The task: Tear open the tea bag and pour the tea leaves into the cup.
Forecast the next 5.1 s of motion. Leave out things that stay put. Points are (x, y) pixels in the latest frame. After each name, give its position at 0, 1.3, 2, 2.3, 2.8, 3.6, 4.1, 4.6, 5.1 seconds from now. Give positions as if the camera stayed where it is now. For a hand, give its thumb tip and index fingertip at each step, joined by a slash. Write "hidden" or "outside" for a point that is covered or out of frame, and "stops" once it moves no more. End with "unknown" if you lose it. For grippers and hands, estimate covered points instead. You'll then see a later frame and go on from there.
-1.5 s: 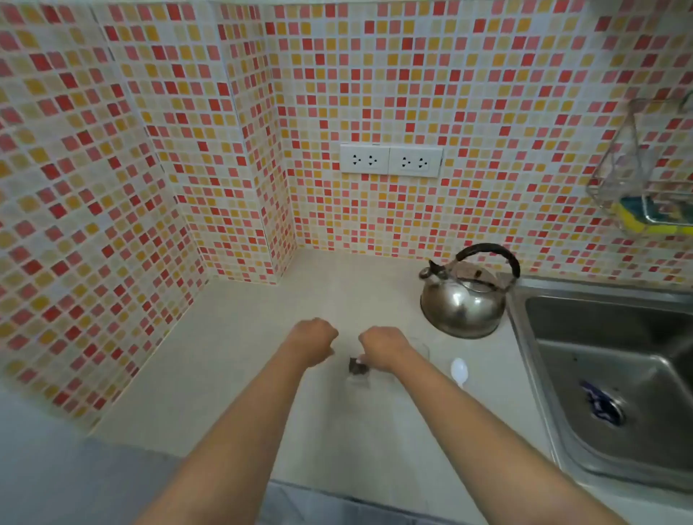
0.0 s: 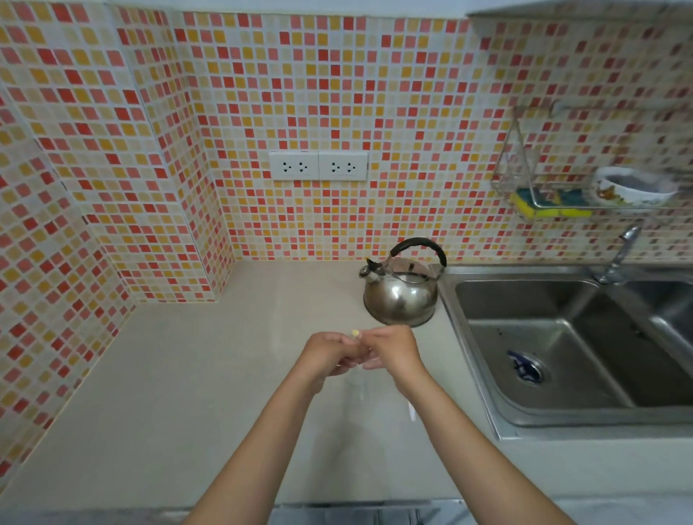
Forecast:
small clear plastic tea bag: hidden hidden (370, 334) (360, 338) (338, 342) (350, 338) (351, 343) (359, 348) (361, 349)
white plastic spoon: (412, 409) (412, 409) (412, 409) (412, 409) (410, 371) (400, 328) (395, 346) (400, 351) (403, 353)
left hand: (365, 353)/(357, 351) (358, 337)/(353, 346) (381, 343)/(374, 316) (375, 348)/(368, 322) (357, 346)/(346, 319) (362, 350)/(362, 325) (349, 352)/(355, 331) (348, 332)/(354, 331) (350, 335)/(359, 331)
right hand: (355, 334)/(354, 342) (381, 338)/(384, 350) (371, 330)/(377, 335) (393, 322)/(391, 323) (410, 383)/(415, 385) (408, 341)/(397, 332) (404, 358)/(391, 349) (406, 365)/(394, 356) (410, 360)/(395, 350)

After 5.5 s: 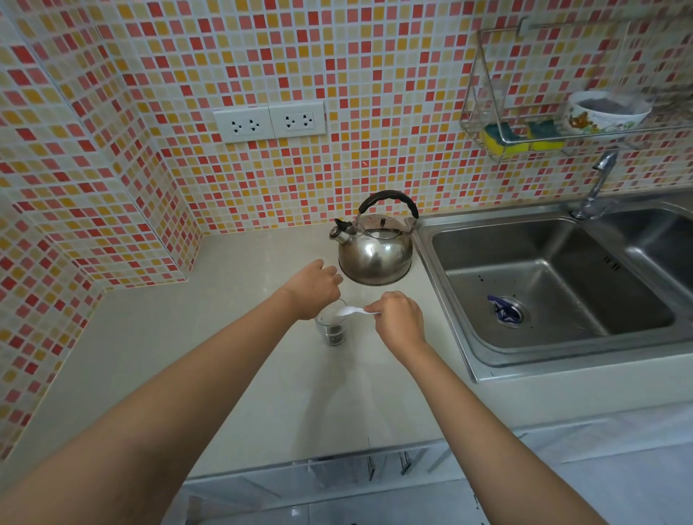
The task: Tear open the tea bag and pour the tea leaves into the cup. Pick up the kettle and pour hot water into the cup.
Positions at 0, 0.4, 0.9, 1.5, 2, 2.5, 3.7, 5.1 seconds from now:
small clear plastic tea bag: (334, 308) (335, 313) (335, 309) (324, 305) (328, 288) (328, 287) (304, 280) (280, 347)
white plastic spoon: (362, 311) (361, 312) (363, 310) (383, 345) stops
left hand: (318, 297)/(328, 291) (321, 301)/(335, 295) (320, 299)/(332, 290) (321, 309)/(326, 288) (343, 295)/(329, 274) (320, 276)/(320, 275) (292, 288)/(292, 288) (267, 343)/(270, 341)
right hand: (383, 312)/(364, 302) (384, 311)/(365, 301) (383, 310)/(368, 303) (387, 351)/(391, 352) (351, 289)/(357, 314) (334, 277)/(331, 277) (323, 272)/(318, 273) (300, 351)/(292, 343)

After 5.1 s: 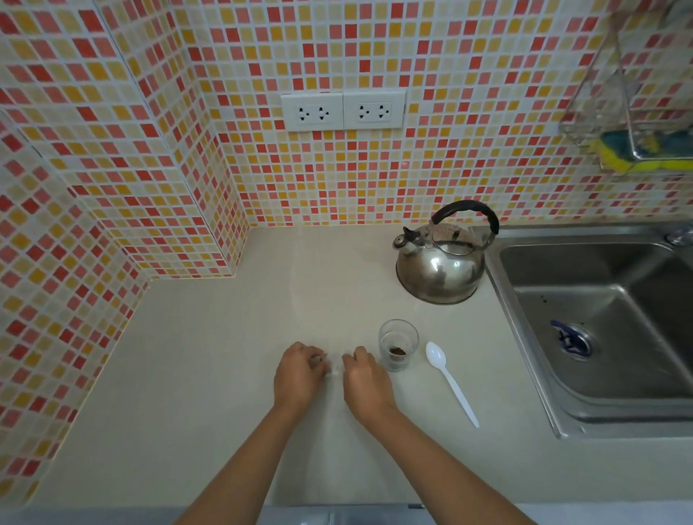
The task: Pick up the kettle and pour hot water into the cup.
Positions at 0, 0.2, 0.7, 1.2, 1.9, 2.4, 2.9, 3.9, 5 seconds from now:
steel kettle with black handle: (440, 263) (440, 263) (440, 263) (443, 262) (480, 258) (503, 317) (500, 335) stops
left hand: (322, 361)/(325, 359) (327, 328)/(327, 326) (414, 235)/(406, 220) (405, 233)/(406, 238) (420, 226)/(419, 216) (425, 287)/(421, 271) (416, 314)/(414, 298) (412, 321)/(411, 305) (409, 318)/(410, 305)
right hand: (358, 375)/(348, 363) (344, 370)/(345, 355) (458, 219)/(466, 187) (458, 218)/(448, 206) (471, 203)/(458, 184) (466, 260)/(451, 242) (452, 287)/(439, 274) (441, 291)/(430, 281) (442, 290)/(434, 280)

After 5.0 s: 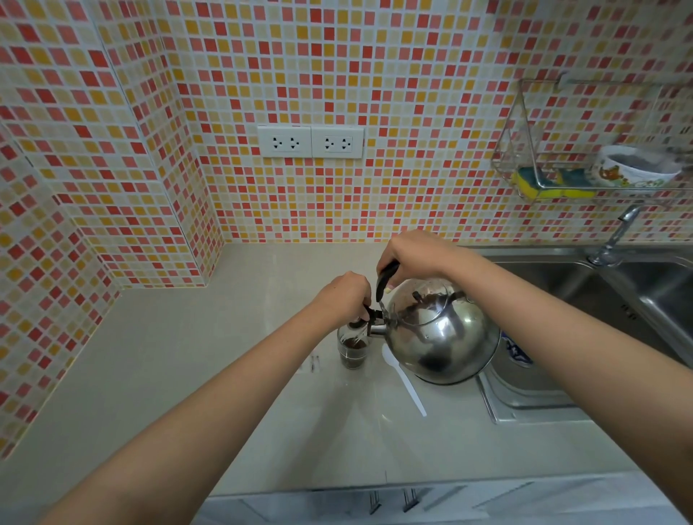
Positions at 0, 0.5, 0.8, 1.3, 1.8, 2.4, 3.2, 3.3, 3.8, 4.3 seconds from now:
steel kettle with black handle: (441, 329) (440, 328) (441, 329) (439, 332) (440, 331) (439, 305) (403, 266) (402, 267) (399, 272) (398, 274)
left hand: (362, 314)/(364, 304) (363, 314)/(364, 303) (364, 313)/(365, 302) (361, 313)/(364, 303) (361, 314)/(362, 303) (370, 277)/(370, 265) (365, 239)/(367, 240) (364, 241)/(367, 243) (361, 245)/(364, 251) (365, 249)/(359, 237)
right hand: (386, 286)/(381, 278) (386, 284)/(380, 277) (388, 285)/(382, 278) (389, 288)/(383, 282) (385, 288)/(381, 282) (416, 253)/(409, 246) (420, 235)/(409, 230) (418, 237)/(408, 230) (414, 238)/(404, 230) (406, 241)/(403, 224)

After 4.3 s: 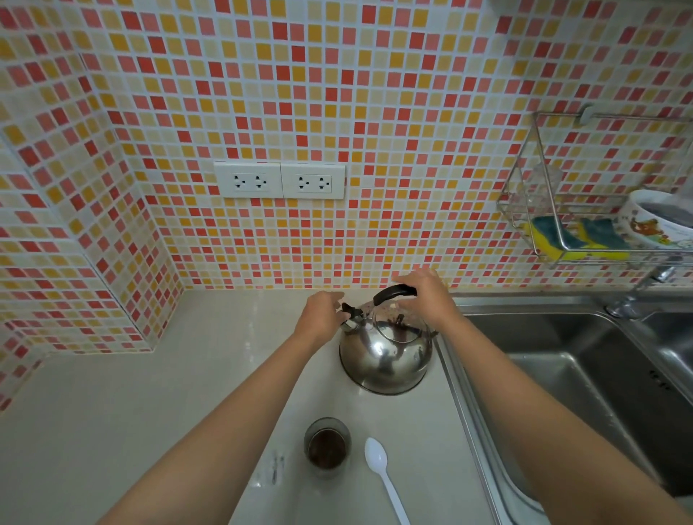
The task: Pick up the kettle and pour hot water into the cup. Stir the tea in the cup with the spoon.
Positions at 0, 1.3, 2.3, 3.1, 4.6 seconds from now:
white plastic spoon: (387, 480) (403, 409) (334, 428) (329, 430) (347, 425)
left hand: (346, 313)/(340, 296) (335, 482)/(321, 423) stops
right hand: (397, 304)/(393, 281) (417, 439)/(415, 433) (328, 436)/(328, 446) (323, 436)/(320, 444) (346, 422)/(340, 430)

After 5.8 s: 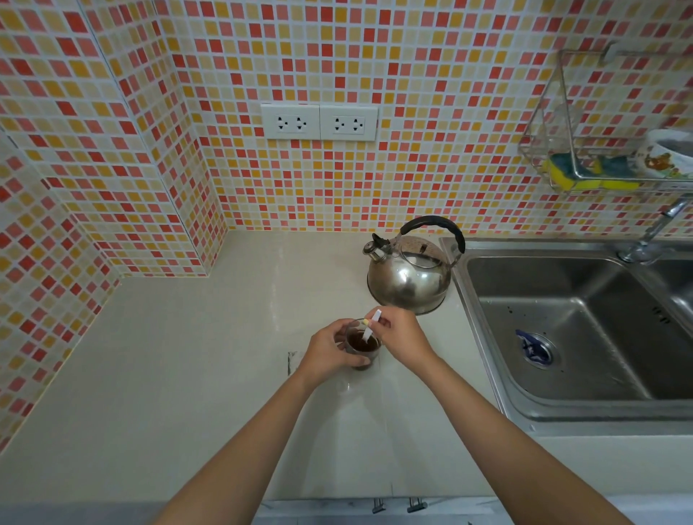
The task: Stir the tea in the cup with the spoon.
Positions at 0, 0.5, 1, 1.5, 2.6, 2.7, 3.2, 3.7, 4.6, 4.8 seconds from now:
right hand: (369, 322)/(366, 329) (371, 322)/(370, 331) (374, 322)/(371, 328) (379, 320)/(377, 328) (371, 322)/(369, 332) (374, 322)/(373, 332) (379, 323)/(374, 331) (388, 308)/(382, 313) (374, 321)/(371, 328) (371, 320)/(367, 329)

